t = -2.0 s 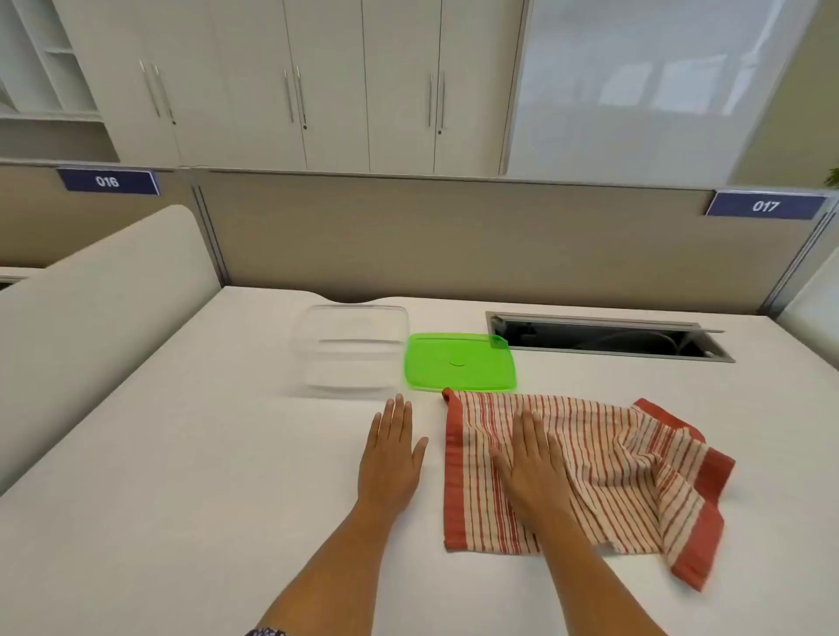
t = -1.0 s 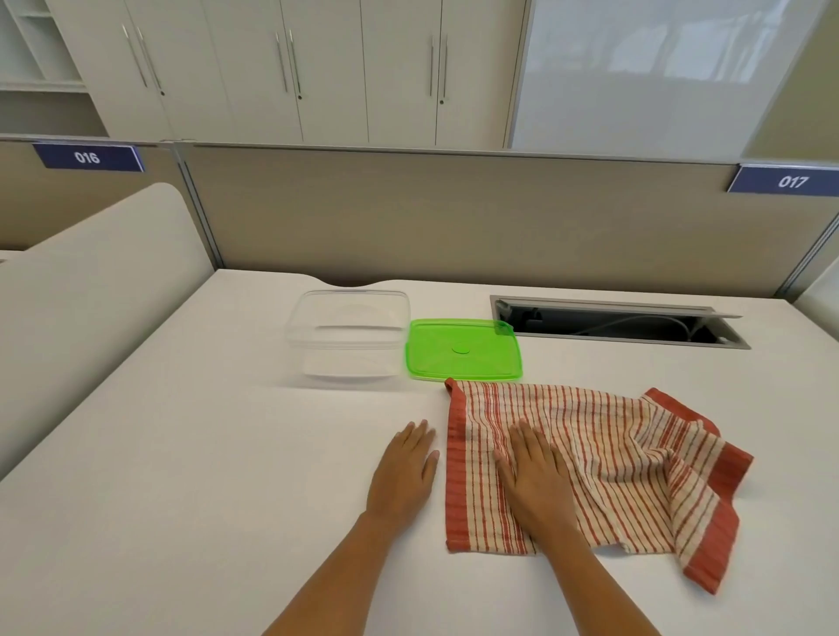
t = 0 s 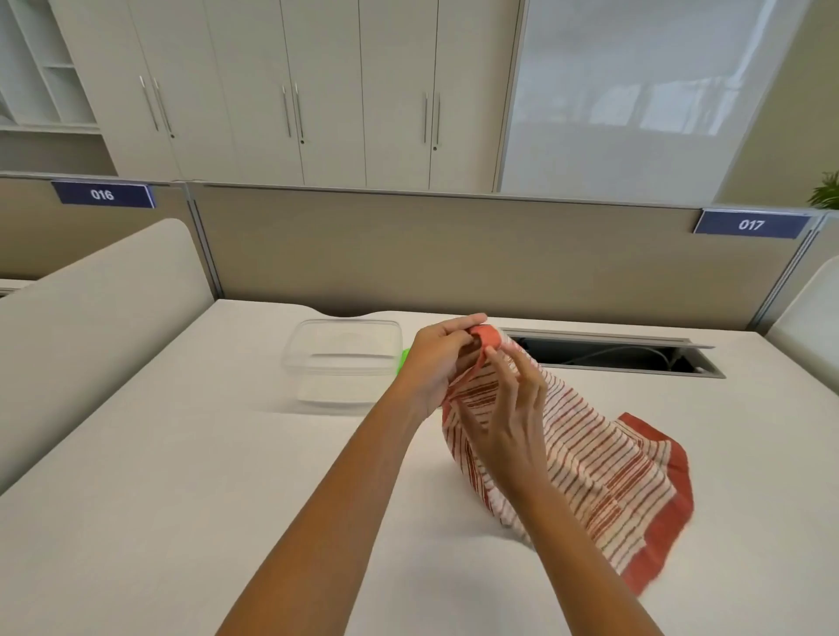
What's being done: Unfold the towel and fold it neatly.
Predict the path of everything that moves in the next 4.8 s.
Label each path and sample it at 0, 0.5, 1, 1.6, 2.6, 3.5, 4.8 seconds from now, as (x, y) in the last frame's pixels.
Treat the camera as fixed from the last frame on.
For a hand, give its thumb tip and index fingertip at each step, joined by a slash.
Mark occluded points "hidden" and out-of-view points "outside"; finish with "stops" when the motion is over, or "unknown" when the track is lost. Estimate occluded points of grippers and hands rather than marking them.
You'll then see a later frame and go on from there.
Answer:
red and white striped towel: (574, 459) (544, 463) (490, 423) (542, 349) (461, 408) (461, 413) (515, 316)
left hand: (469, 339)/(490, 320) (485, 294)/(483, 290) (466, 272)/(453, 274) (353, 320)/(362, 311) (453, 223)/(446, 218) (444, 230)/(451, 218) (460, 311)/(455, 294)
right hand: (453, 399)/(495, 348) (439, 370)/(466, 329) (521, 294)/(513, 281) (765, 160)/(791, 150) (478, 230)/(483, 217) (455, 227)/(459, 214) (540, 86)/(545, 71)

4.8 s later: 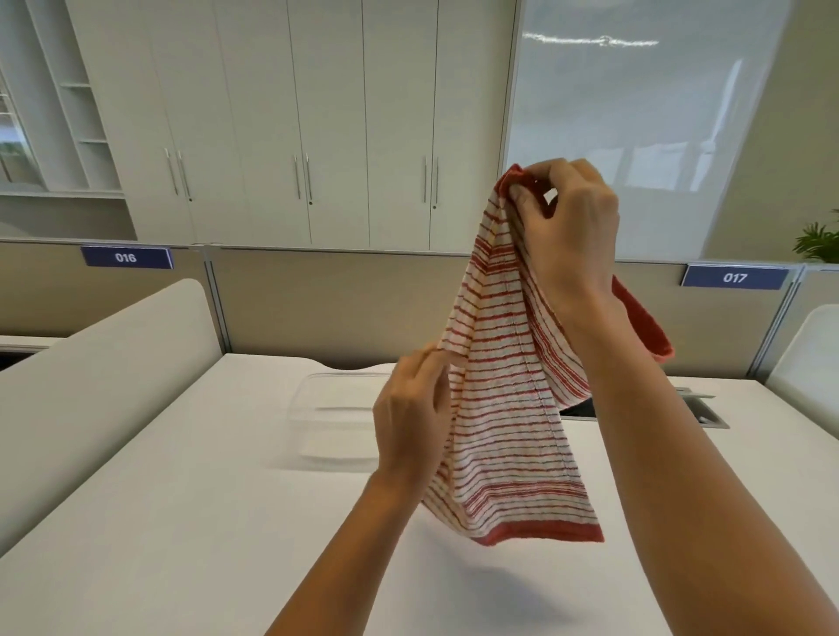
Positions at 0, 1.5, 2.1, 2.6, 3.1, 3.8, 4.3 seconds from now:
red and white striped towel: (511, 374) (538, 381) (468, 428) (470, 417) (471, 517) (466, 537) (465, 525)
left hand: (460, 370)/(455, 354) (392, 420)/(392, 430) (288, 395)/(294, 387) (305, 394)/(309, 376) (337, 423)/(337, 415) (341, 528)/(325, 520) (334, 523)/(311, 508)
right hand: (522, 178)/(526, 166) (639, 196)/(650, 188) (642, 339)/(635, 348) (637, 371)/(631, 366) (599, 434)/(596, 434) (592, 544)/(602, 545) (616, 537)/(615, 531)

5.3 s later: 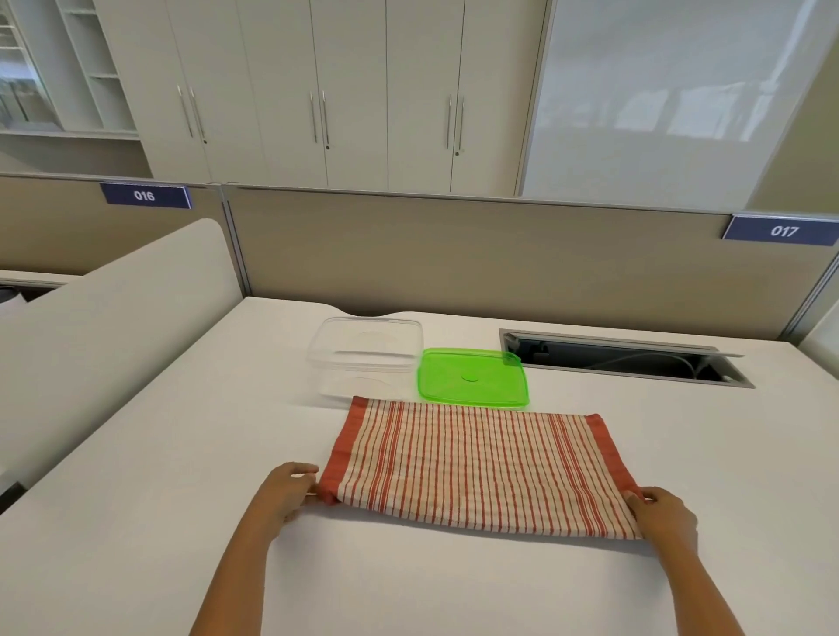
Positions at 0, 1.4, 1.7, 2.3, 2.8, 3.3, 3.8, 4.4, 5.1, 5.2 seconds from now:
red and white striped towel: (475, 468) (480, 466) (478, 466) (422, 459) (409, 464) (419, 469) (454, 474) (467, 468) (461, 463) (447, 461)
left hand: (309, 478)/(318, 473) (344, 488)/(326, 472) (342, 460)/(331, 448) (394, 414)/(400, 415) (355, 420)/(354, 403) (362, 440)/(354, 439) (379, 452)/(384, 470) (404, 506)/(389, 477) (435, 447)/(445, 450) (421, 427)/(440, 436)
right hand: (631, 491)/(634, 495) (637, 482)/(637, 490) (625, 433)/(622, 437) (379, 427)/(372, 429) (462, 447)/(475, 427) (487, 455)/(489, 458) (533, 461)/(530, 470) (541, 464)/(539, 474) (506, 412)/(506, 408) (469, 399)/(468, 395)

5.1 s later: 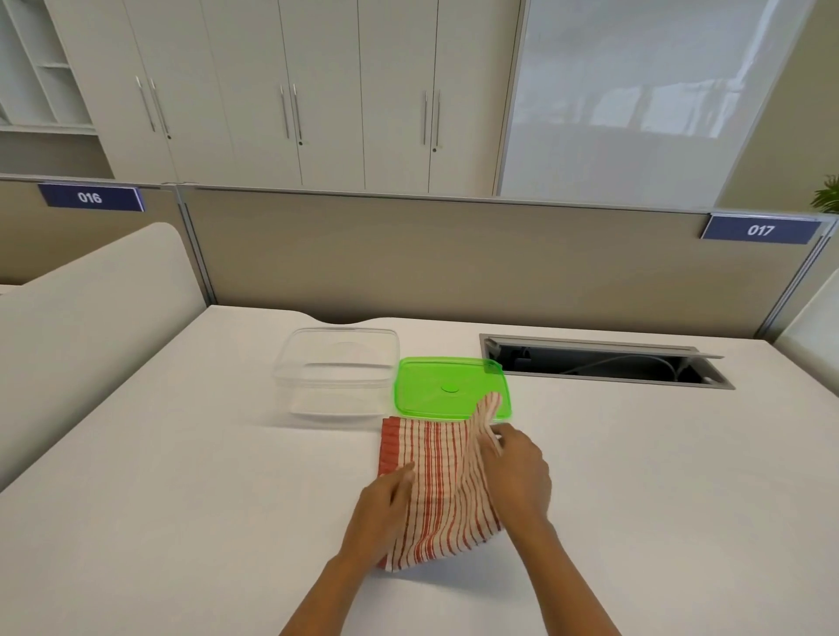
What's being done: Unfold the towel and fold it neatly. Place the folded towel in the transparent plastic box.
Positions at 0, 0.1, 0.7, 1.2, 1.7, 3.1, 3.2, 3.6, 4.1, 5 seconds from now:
red and white striped towel: (440, 488) (425, 487) (410, 486) (410, 492) (424, 482) (374, 382) (375, 379) (355, 335) (342, 365) (347, 377)
left hand: (412, 471)/(424, 472) (396, 450)/(418, 458) (375, 455)/(384, 436) (377, 453)/(386, 460) (416, 440)/(425, 393) (309, 343)/(337, 379) (325, 356)/(339, 378) (295, 327)/(277, 318) (310, 340)/(305, 326) (312, 357)/(309, 359)
right hand: (487, 431)/(488, 426) (447, 420)/(447, 414) (368, 494)/(369, 483) (431, 487)/(451, 474) (434, 448)/(410, 433) (438, 338)/(434, 344) (435, 332)/(433, 338) (404, 320)/(408, 320) (378, 346)/(373, 337) (393, 346)/(377, 337)

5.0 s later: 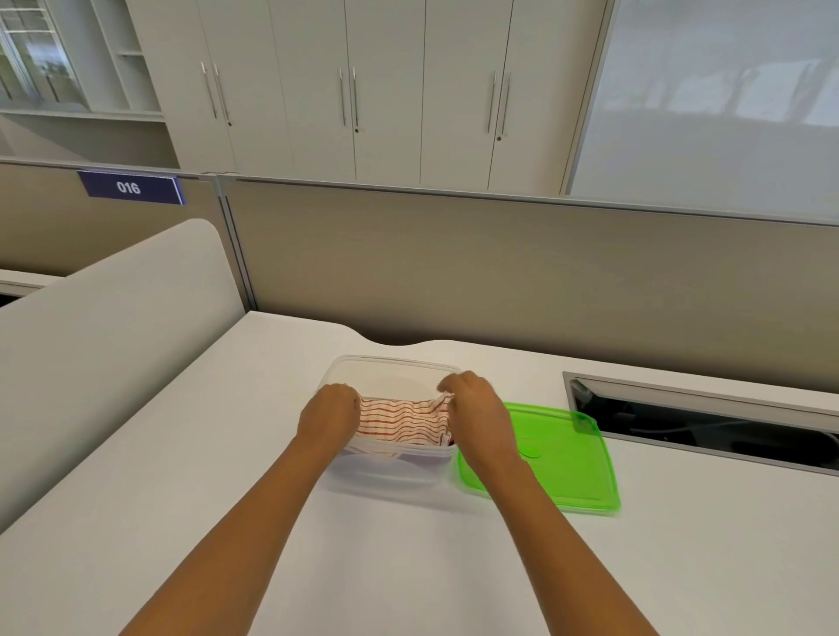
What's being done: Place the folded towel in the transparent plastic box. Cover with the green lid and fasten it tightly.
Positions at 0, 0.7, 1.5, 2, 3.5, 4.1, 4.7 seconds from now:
green plastic lid: (539, 456) (549, 450) (474, 383) (403, 401) (388, 400) stops
left hand: (357, 398)/(353, 398) (370, 405)/(373, 396) (402, 340)/(410, 348) (328, 365)/(338, 361) (332, 354)/(326, 366) (331, 356)/(337, 379) (327, 356)/(327, 375)
right hand: (462, 399)/(441, 383) (541, 481)/(533, 475) (573, 349)/(603, 322) (474, 403)/(484, 399) (456, 389)/(464, 398) (457, 394)/(460, 395) (468, 393)/(467, 391)

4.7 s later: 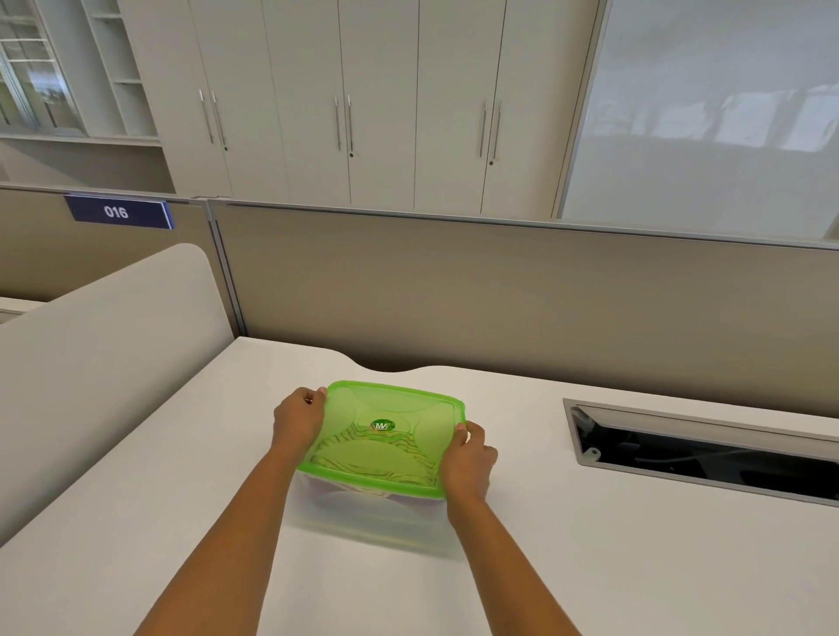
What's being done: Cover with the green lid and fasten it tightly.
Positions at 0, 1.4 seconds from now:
left hand: (318, 387)/(318, 407) (292, 432)/(305, 434)
right hand: (467, 426)/(466, 423) (458, 483)/(458, 464)

